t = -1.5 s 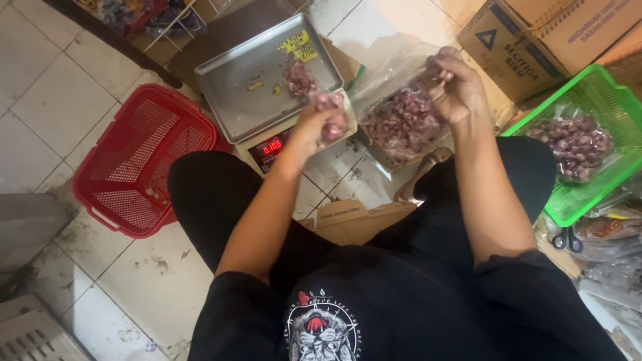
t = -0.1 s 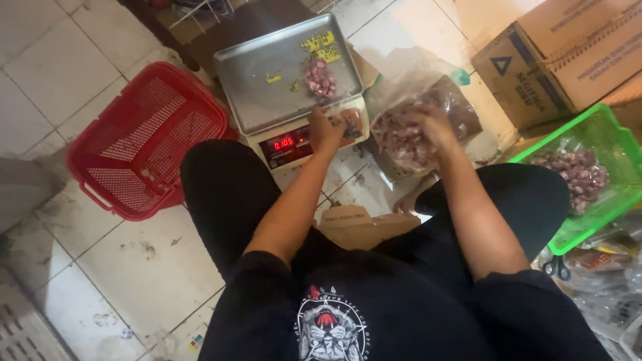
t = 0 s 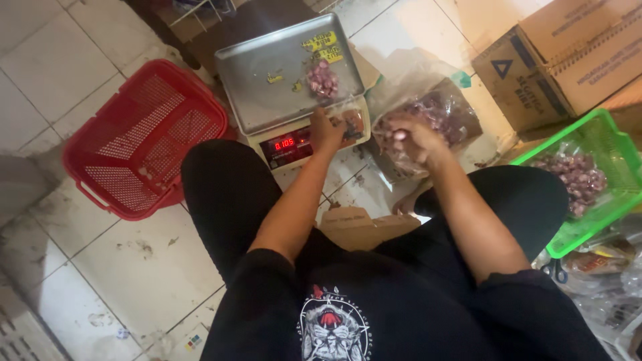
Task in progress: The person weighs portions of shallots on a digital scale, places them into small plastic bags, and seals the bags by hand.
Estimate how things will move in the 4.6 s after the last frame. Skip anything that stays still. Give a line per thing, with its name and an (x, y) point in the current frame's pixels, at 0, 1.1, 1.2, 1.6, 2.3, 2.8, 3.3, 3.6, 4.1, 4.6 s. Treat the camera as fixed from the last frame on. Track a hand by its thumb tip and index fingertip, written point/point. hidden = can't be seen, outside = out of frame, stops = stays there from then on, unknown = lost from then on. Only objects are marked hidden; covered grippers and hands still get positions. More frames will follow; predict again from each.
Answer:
small clear bag of shallots: (323, 81) (322, 86) (322, 83) (322, 83) (330, 82) (372, 116) (373, 151) (375, 164) (356, 164) (347, 166)
left hand: (343, 121)/(329, 113) (329, 91)/(323, 87) (333, 99)/(327, 93) (340, 116)/(323, 101) (344, 107)/(340, 98) (383, 126)/(379, 100) (387, 130)/(389, 142) (396, 146)/(396, 148) (379, 135)/(378, 136) (372, 149)/(370, 147)
right hand: (390, 124)/(387, 119) (335, 81)/(333, 72) (348, 90)/(343, 81) (374, 103)/(366, 96) (364, 118)/(377, 83) (380, 107)/(373, 101) (421, 89)/(418, 70) (395, 104)/(390, 99) (396, 131)/(379, 113) (388, 141)/(385, 145)

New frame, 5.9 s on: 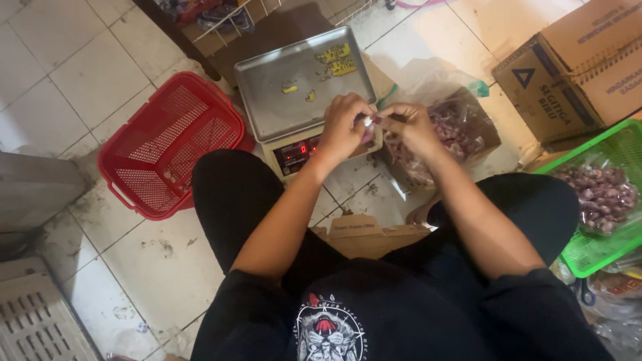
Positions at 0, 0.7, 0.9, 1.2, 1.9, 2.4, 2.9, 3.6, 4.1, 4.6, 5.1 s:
small clear bag of shallots: (367, 131) (371, 139) (375, 139) (376, 143) (372, 138) (376, 138) (381, 135) (378, 137) (374, 135) (387, 151) (386, 170)
left hand: (365, 121)/(367, 113) (365, 117)/(363, 113) (370, 120)/(371, 113) (374, 133)/(370, 126) (368, 122)/(370, 120) (373, 130)/(375, 121) (375, 129)/(379, 116) (372, 120)/(373, 116) (371, 118)/(370, 114) (387, 134)/(391, 128) (388, 132)/(394, 136)
right hand: (379, 119)/(377, 117) (371, 130)/(371, 122) (379, 124)/(377, 119) (382, 126)/(382, 123) (382, 136)/(380, 126) (384, 123)/(387, 122) (385, 123)/(385, 117) (385, 123)/(385, 120) (379, 125)/(381, 120) (378, 140)/(376, 139) (375, 157)/(371, 162)

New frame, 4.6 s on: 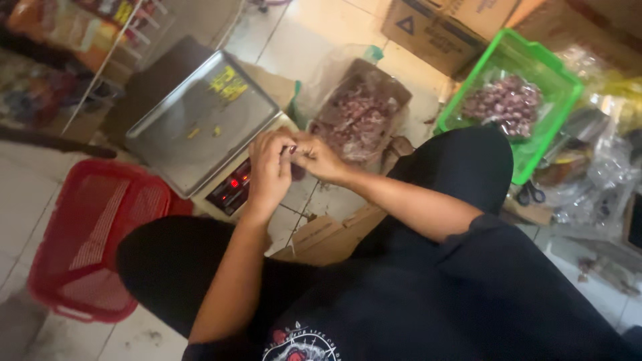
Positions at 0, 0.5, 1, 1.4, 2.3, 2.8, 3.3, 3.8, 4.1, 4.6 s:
small clear bag of shallots: (295, 165) (306, 180) (354, 120) (513, 106) hidden hidden hidden hidden hidden hidden
small clear bag of shallots: hidden hidden hidden hidden hidden (321, 106) (230, 119) stops
left hand: (288, 149)/(289, 143) (294, 144)/(302, 145) (288, 138)/(290, 135) (294, 151)/(298, 149) (289, 158)/(292, 153) (281, 150)/(284, 146) (260, 146)/(250, 139) (263, 151)/(247, 150) (246, 152)/(233, 145) (268, 148)/(270, 144)
right hand: (287, 155)/(286, 154) (293, 171)/(292, 177) (362, 118)/(352, 118) (428, 86)/(422, 87) (316, 136)/(311, 131) (313, 93)/(310, 93) (260, 108)/(252, 100) (328, 126)/(322, 120) (339, 148)/(344, 133) (336, 135)/(340, 134)

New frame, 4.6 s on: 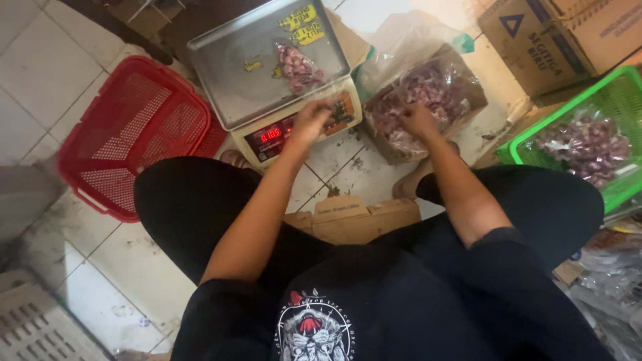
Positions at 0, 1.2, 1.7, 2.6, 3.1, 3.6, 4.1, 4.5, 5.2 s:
small clear bag of shallots: (299, 69) (299, 69) (299, 69) (299, 69) (294, 74) (295, 77) (296, 72) (301, 76) (310, 90)
small clear bag of shallots: hidden (356, 152) (354, 149) (408, 123) hidden hidden hidden hidden hidden
handful of loose shallots: hidden hidden hidden (424, 108) (374, 119) (340, 101) hidden hidden hidden
left hand: (328, 111)/(331, 107) (362, 148)/(365, 143) (360, 138)/(367, 135) (357, 130)/(355, 126) (334, 110)/(311, 101) (322, 106)/(316, 98) (307, 93)/(301, 83) (317, 95)/(304, 91) (308, 107)/(295, 81)
right hand: (398, 119)/(401, 119) (412, 106)/(404, 85) (369, 130)/(354, 126) (417, 108)/(413, 99) (374, 107)/(366, 99) (337, 95)/(329, 93) (312, 87)/(309, 80) (339, 92)/(332, 84) (317, 93)/(311, 84)

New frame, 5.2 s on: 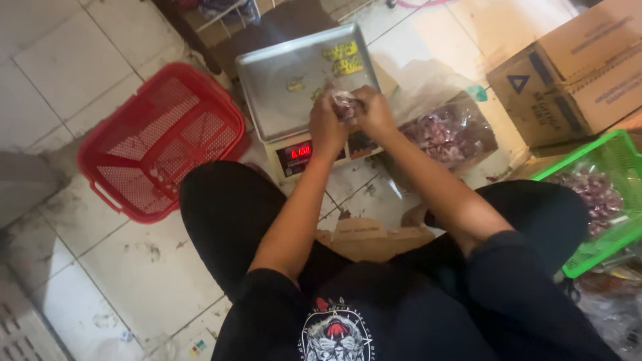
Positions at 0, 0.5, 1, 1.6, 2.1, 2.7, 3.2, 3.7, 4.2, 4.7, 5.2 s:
small clear bag of shallots: (343, 105) (396, 156) (395, 164) (371, 171) (414, 143) (406, 155) (390, 150) (393, 141) (396, 135) (396, 135) (399, 139)
left hand: (344, 119)/(334, 95) (403, 136)/(401, 142) (407, 146)/(406, 152) (393, 160)/(393, 161) (384, 120)/(385, 108) (398, 125)/(404, 120) (384, 121)/(384, 117) (392, 120)/(390, 115) (399, 123)/(396, 118) (390, 124)/(392, 118) (393, 130)/(397, 120)
right hand: (352, 107)/(348, 99) (464, 75)/(460, 63) (438, 104)/(433, 100) (415, 159)/(409, 158) (409, 127)/(405, 131) (412, 127)/(410, 125) (400, 135)/(400, 131) (399, 131)/(399, 126) (405, 126)/(405, 122) stops

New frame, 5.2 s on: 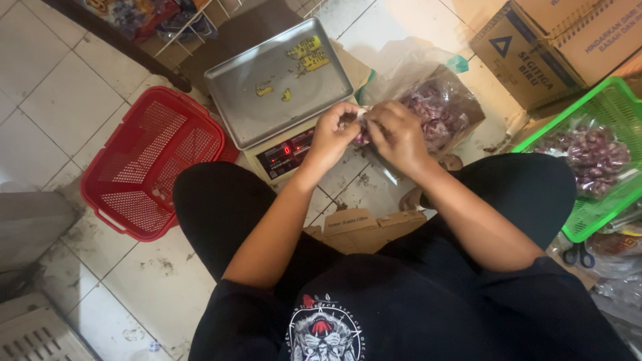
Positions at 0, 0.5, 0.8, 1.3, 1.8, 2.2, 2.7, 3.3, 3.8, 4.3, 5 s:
small clear bag of shallots: (362, 133) (363, 132) (362, 130) (364, 133) (362, 140) (362, 131) (372, 145) (361, 170) (583, 124) (578, 178) (578, 178)
left hand: (359, 124)/(362, 113) (360, 122)/(362, 112) (358, 120)/(357, 112) (358, 118)/(364, 104) (357, 119)/(357, 117) (359, 117)/(359, 112) (375, 130)/(376, 127) (366, 122)/(372, 124) (358, 118)/(362, 116) (351, 128)/(354, 127) (355, 138)/(358, 135)
right hand: (368, 118)/(367, 117) (369, 118)/(366, 108) (365, 117)/(366, 111) (375, 113)/(377, 110) (369, 123)/(368, 120) (365, 122)/(367, 117) (367, 138)/(366, 133) (360, 158)/(356, 154) (608, 108)/(592, 96) (415, 122)/(418, 112) (395, 128)/(392, 127)

